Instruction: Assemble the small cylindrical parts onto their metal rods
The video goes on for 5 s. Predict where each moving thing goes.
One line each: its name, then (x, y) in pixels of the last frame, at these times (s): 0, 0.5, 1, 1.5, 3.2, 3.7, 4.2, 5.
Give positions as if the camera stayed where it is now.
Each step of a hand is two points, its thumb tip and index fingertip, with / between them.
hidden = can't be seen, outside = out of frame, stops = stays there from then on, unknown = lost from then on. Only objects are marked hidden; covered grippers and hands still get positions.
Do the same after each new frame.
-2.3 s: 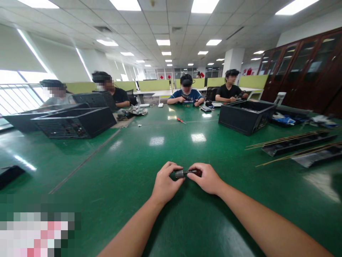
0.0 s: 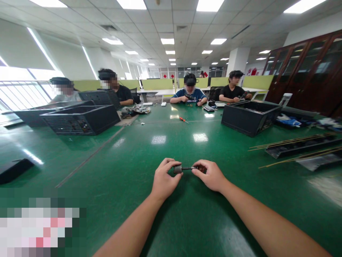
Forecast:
metal cylinder with rod: (178, 169) (178, 169) (177, 169) (171, 163) (115, 207) (115, 207) (147, 191) (188, 171)
left hand: (180, 173)/(181, 165) (179, 172)/(181, 165) (179, 172)/(180, 165) (175, 165)/(172, 159) (130, 183)/(123, 175) unknown
right hand: (193, 171)/(192, 169) (194, 171)/(192, 169) (194, 171)/(192, 169) (193, 171)/(192, 169) (191, 191)/(179, 191) (190, 197)/(178, 194) (191, 200)/(179, 195) (193, 180)/(188, 165)

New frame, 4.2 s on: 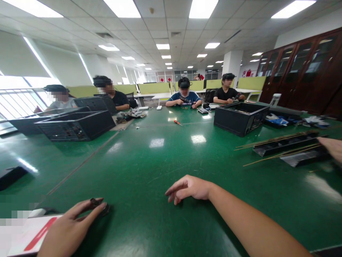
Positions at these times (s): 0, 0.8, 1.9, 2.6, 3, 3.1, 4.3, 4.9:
metal cylinder with rod: (134, 193) (174, 172) (172, 177) (171, 177) (170, 176) stops
right hand: (176, 199)/(166, 196) (180, 181)/(177, 167) (180, 179)/(179, 179) stops

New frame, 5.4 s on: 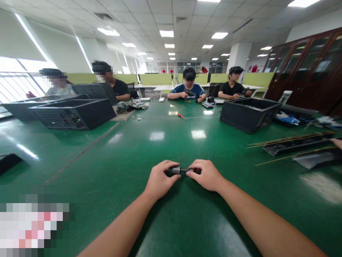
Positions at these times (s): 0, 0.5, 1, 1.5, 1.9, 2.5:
metal cylinder with rod: (176, 170) (176, 170) (176, 170) (167, 162) (168, 158) (188, 171)
left hand: (178, 175)/(180, 167) (178, 175)/(180, 167) (177, 175)/(180, 167) (173, 165)/(170, 158) (170, 159)/(172, 157) (189, 178)/(193, 169)
right hand: (188, 173)/(188, 173) (188, 173)/(187, 174) (187, 173)/(187, 173) (188, 172)/(189, 172) (191, 162)/(194, 172) (188, 172)/(191, 171)

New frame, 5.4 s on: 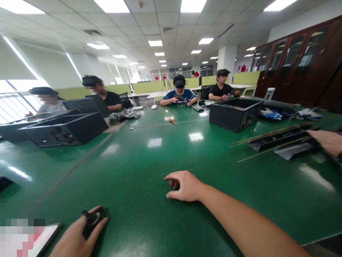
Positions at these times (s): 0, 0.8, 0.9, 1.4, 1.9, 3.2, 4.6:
right hand: (167, 200)/(164, 182) (176, 183)/(170, 173) (177, 182)/(173, 171) (184, 182)/(175, 171) (176, 188)/(173, 181) (175, 182)/(175, 182) (176, 182)/(176, 183)

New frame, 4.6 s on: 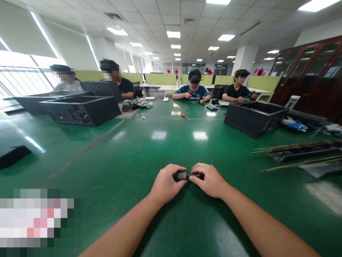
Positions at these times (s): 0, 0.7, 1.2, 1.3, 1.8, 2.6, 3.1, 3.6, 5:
metal cylinder with rod: (182, 176) (181, 175) (180, 172) (179, 171) (178, 170) (177, 168) (176, 168) (160, 161) (83, 235)
small dark coiled sleeve: (196, 174) (197, 174) (197, 171) (197, 171) (196, 170) (197, 168) (199, 168) (199, 166) hidden
left hand: (185, 180)/(186, 172) (184, 180)/(186, 172) (183, 177)/(184, 169) (182, 176)/(183, 168) (180, 175)/(182, 166) (178, 173)/(179, 164) (177, 173)/(179, 164) (164, 162)/(161, 157) (165, 206)/(166, 199)
right hand: (191, 178)/(190, 178) (192, 177)/(191, 177) (190, 174)/(190, 174) (190, 173)/(189, 173) (190, 173)/(189, 173) (190, 171)/(190, 171) (192, 171)/(192, 172) (197, 161)/(199, 171) (199, 206)/(188, 203)

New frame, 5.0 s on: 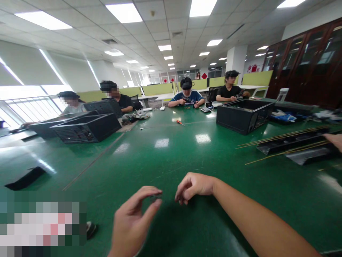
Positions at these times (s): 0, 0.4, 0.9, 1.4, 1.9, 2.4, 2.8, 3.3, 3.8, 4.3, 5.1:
metal cylinder with rod: (90, 229) (90, 229) (90, 229) (118, 212) (174, 178) (170, 176) stops
small dark coiled sleeve: hidden (76, 226) (100, 214) (117, 206) (184, 173) (187, 176) (187, 175) (187, 174) stops
right hand: (183, 201)/(176, 201) (183, 198)/(174, 193) (184, 200)/(174, 194) (180, 195)/(173, 185) (182, 180)/(181, 172) (182, 180)/(182, 179) (182, 180)/(180, 179) (182, 179)/(181, 178) stops

